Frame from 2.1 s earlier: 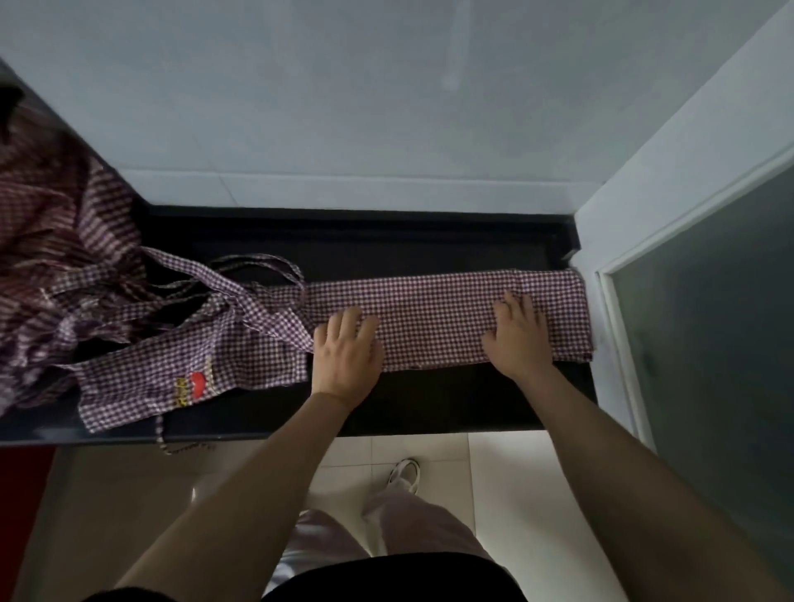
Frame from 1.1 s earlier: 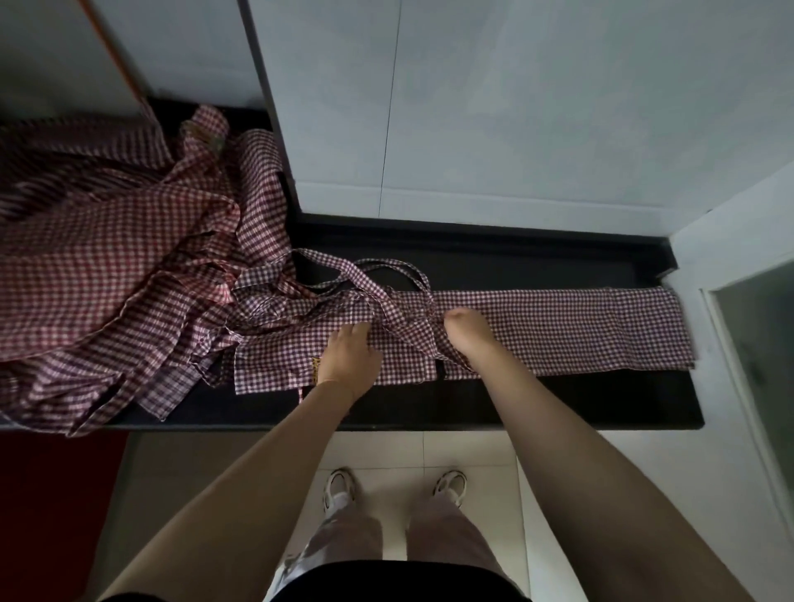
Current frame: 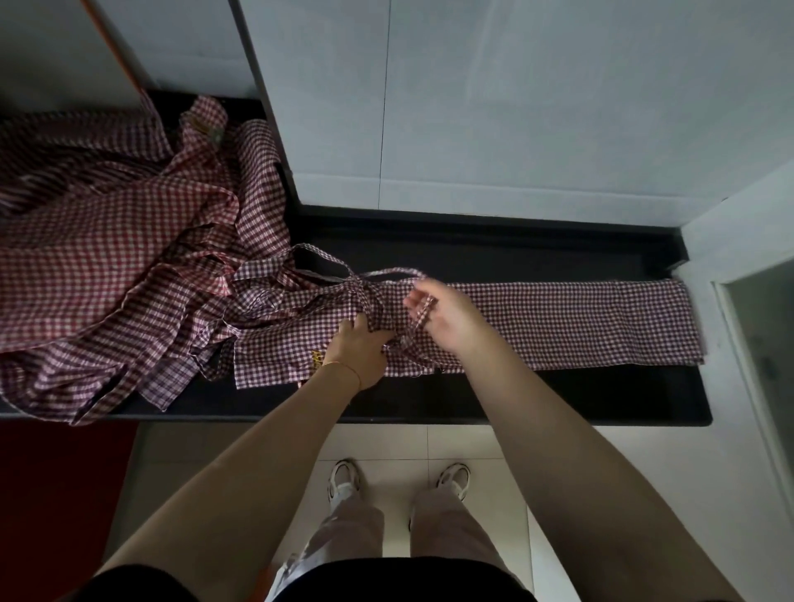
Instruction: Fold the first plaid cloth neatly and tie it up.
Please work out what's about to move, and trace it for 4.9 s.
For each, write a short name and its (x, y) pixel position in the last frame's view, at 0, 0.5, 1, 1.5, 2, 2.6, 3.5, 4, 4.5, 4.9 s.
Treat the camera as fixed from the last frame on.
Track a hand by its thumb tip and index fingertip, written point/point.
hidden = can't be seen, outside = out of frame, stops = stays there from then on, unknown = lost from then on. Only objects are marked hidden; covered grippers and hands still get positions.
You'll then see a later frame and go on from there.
red and white plaid apron: (462, 326) (457, 326) (455, 328) (452, 330) (456, 328) (458, 325) (468, 327) (468, 336) (450, 341) (449, 344)
left hand: (379, 351)/(392, 328) (383, 352)/(395, 328) (360, 338)/(357, 336) (375, 337)/(378, 332) (387, 328)/(379, 344) (373, 330)/(375, 328) (413, 362)/(418, 308) (329, 333)/(323, 328) (285, 351)/(244, 361) (269, 337)/(260, 353)
right hand: (412, 284)/(409, 286) (518, 342)/(526, 331) (414, 343)/(422, 334) (449, 411)/(453, 422) (443, 359)/(441, 348) (431, 351)/(431, 335) (453, 376)/(482, 319) (447, 356)/(479, 314) (323, 319)/(348, 294) (318, 300)/(322, 307)

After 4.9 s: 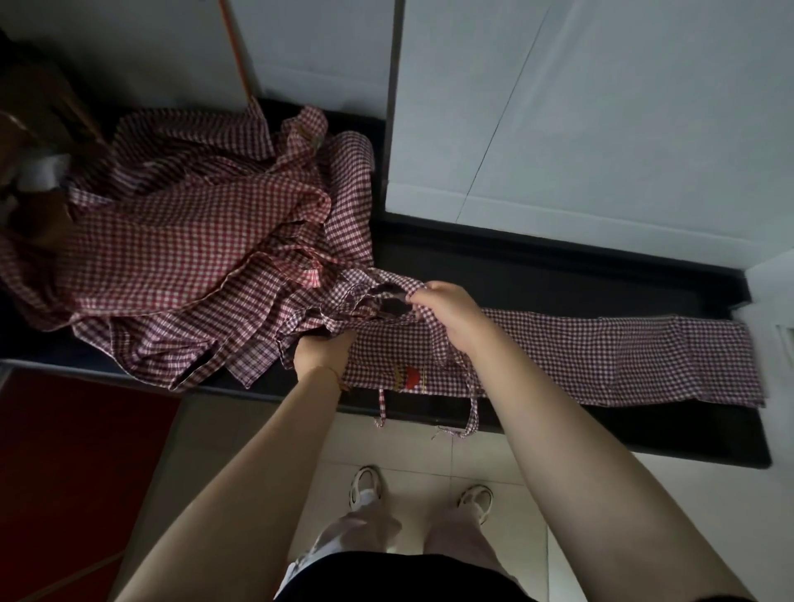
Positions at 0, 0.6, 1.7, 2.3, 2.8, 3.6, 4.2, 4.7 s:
red and white plaid apron: (527, 355) (595, 364) (587, 359) (587, 360) (589, 364) (579, 359) (580, 359) (586, 359)
left hand: (352, 330)/(341, 344) (467, 349)/(460, 319) (474, 369)/(466, 352) (467, 361)/(468, 335) (469, 382)/(483, 335) (482, 379)/(471, 337) (458, 376)/(480, 329) (440, 354)/(430, 330)
right hand: (407, 300)/(409, 307) (564, 317)/(555, 318) (587, 319)/(594, 315) (583, 366)/(605, 336) (620, 340)/(617, 340) (662, 356)/(643, 364) (606, 367)/(615, 351) (488, 393)/(484, 400)

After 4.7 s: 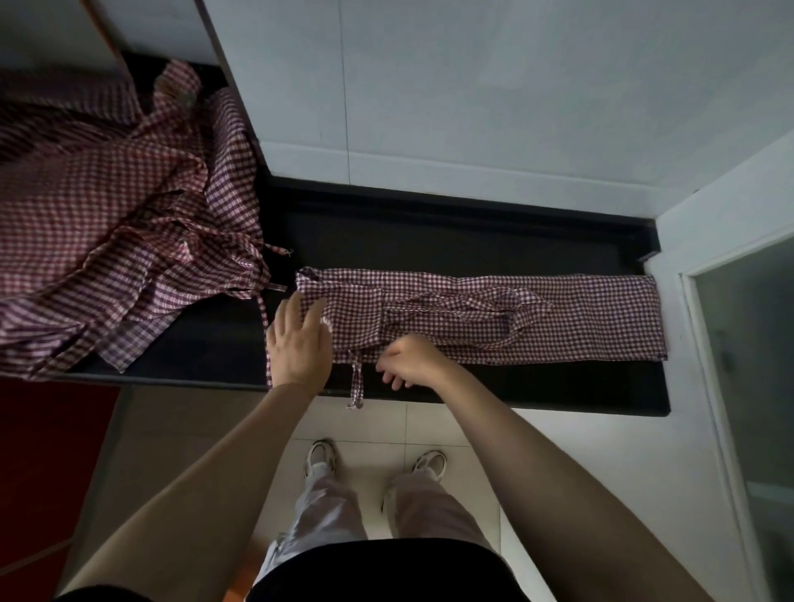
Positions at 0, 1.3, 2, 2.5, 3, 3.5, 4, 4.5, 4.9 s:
red and white plaid apron: (478, 319) (458, 320) (452, 318) (439, 310) (438, 313) (458, 314) (524, 311) (466, 307) (437, 312)
left hand: (325, 323)/(318, 300) (300, 351)/(301, 330) (358, 334)/(362, 301) (388, 306)/(383, 272) (514, 331)/(496, 289) (524, 337)/(507, 286) (572, 288)/(559, 261) (372, 293)/(371, 297) (344, 298)/(356, 308)
right hand: (378, 361)/(377, 368) (368, 335)/(373, 331) (360, 336)/(364, 311) (488, 314)/(497, 303) (611, 341)/(645, 336) (621, 323)/(627, 327) (662, 251)/(656, 254) (418, 289)/(422, 273) (351, 306)/(362, 297)

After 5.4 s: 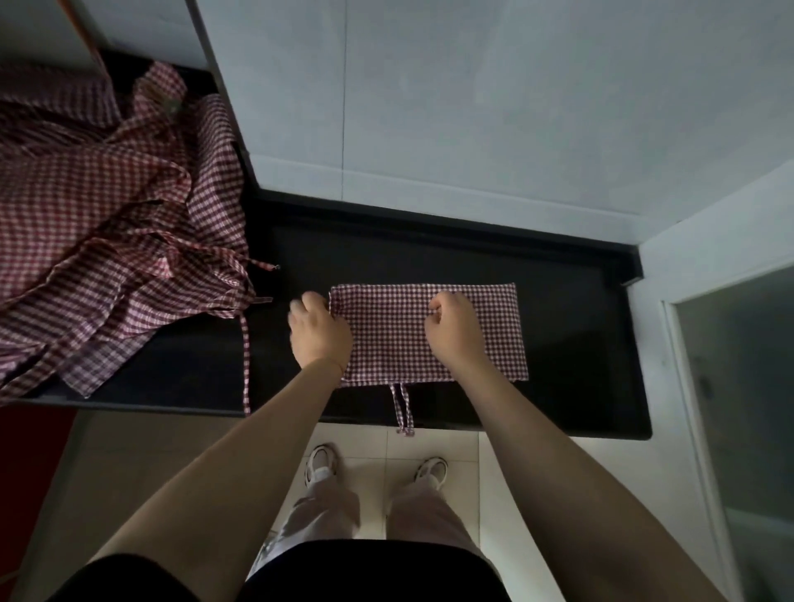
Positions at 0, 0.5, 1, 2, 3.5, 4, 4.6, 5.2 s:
red and white plaid apron: (426, 333) (425, 334) (429, 333) (435, 330) (400, 335) (403, 325) (404, 337) (452, 283)
left hand: (330, 316)/(324, 307) (422, 330)/(415, 295) (429, 329)/(410, 289) (426, 334)/(413, 294) (414, 341)/(411, 300) (426, 334)/(414, 287) (417, 367)/(398, 303) (419, 282)/(423, 245)
right hand: (431, 315)/(429, 306) (455, 329)/(465, 298) (499, 314)/(533, 302) (469, 306)/(481, 296) (419, 314)/(429, 289) (432, 320)/(439, 292) (417, 341)/(434, 333) (437, 309)/(442, 294)

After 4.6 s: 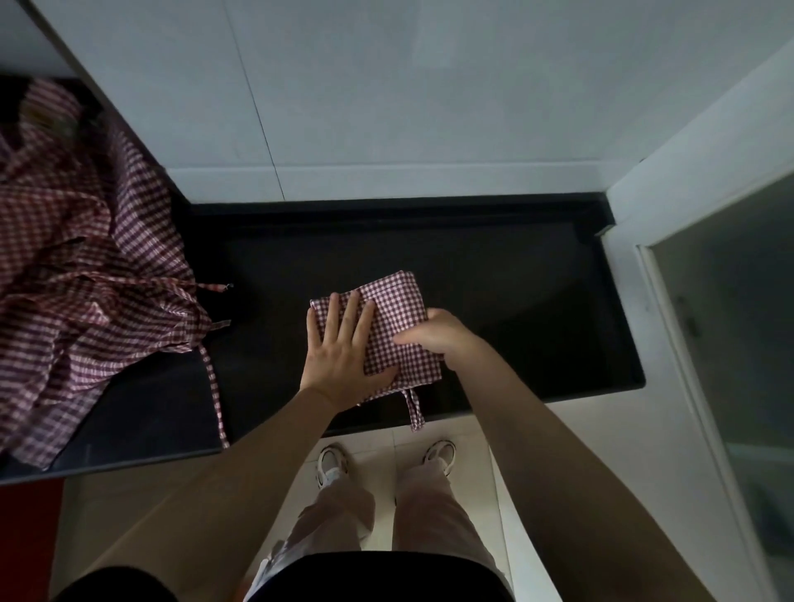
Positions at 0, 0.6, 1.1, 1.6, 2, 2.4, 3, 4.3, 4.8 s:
red and white plaid apron: (378, 335) (416, 270) (401, 311) (403, 305) (405, 304) (410, 318) (411, 321) (437, 123) (461, 201)
left hand: (397, 364)/(365, 301) (377, 278)/(375, 237) (398, 341)/(389, 317) (378, 305)/(369, 298) (376, 285)/(361, 254) (414, 323)/(403, 287) (414, 276)/(413, 305) (406, 125)/(443, 141) (432, 180)/(449, 195)
right hand: (392, 337)/(410, 323) (406, 300)/(408, 283) (420, 362)/(416, 330) (436, 308)/(439, 305) (437, 296)/(441, 303) (435, 312)/(455, 304) (471, 271)/(471, 311) (436, 231)/(430, 266) (527, 180)/(521, 170)

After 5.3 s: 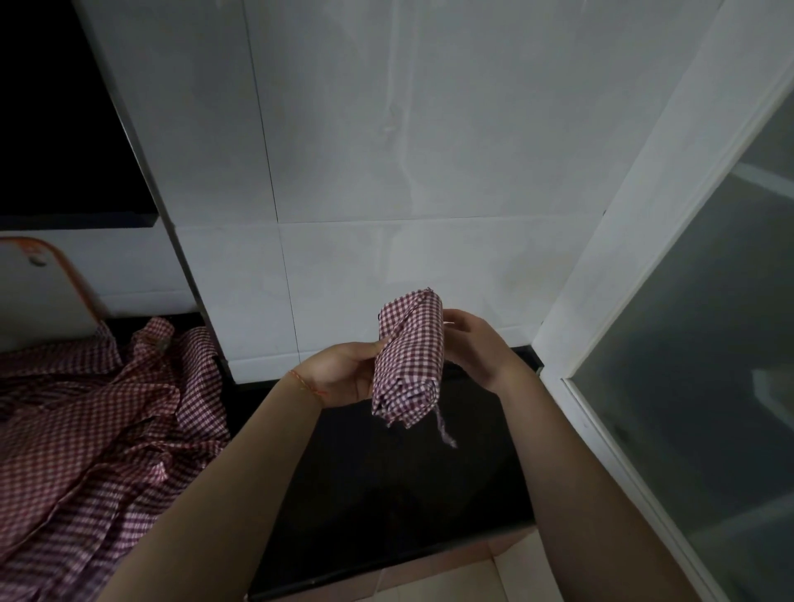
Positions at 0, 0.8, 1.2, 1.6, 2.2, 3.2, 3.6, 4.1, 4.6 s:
red and white plaid apron: (408, 355) (396, 319) (374, 298) (395, 275) (373, 335) (404, 369) (400, 371) (394, 418) (390, 461)
left hand: (397, 343)/(410, 358) (372, 323)/(390, 324) (371, 316)/(377, 311) (379, 300)/(391, 294) (371, 347)/(373, 343) (381, 362)/(385, 362) (383, 364)/(395, 361) (392, 411)/(393, 398) (389, 457)/(388, 446)
right hand: (427, 326)/(426, 318) (436, 342)/(425, 348) (388, 409)/(377, 415) (402, 420)/(393, 423) (414, 378)/(415, 393) (416, 340)/(408, 365) (409, 341)/(412, 393) (391, 396)/(393, 418) (391, 440)/(396, 466)

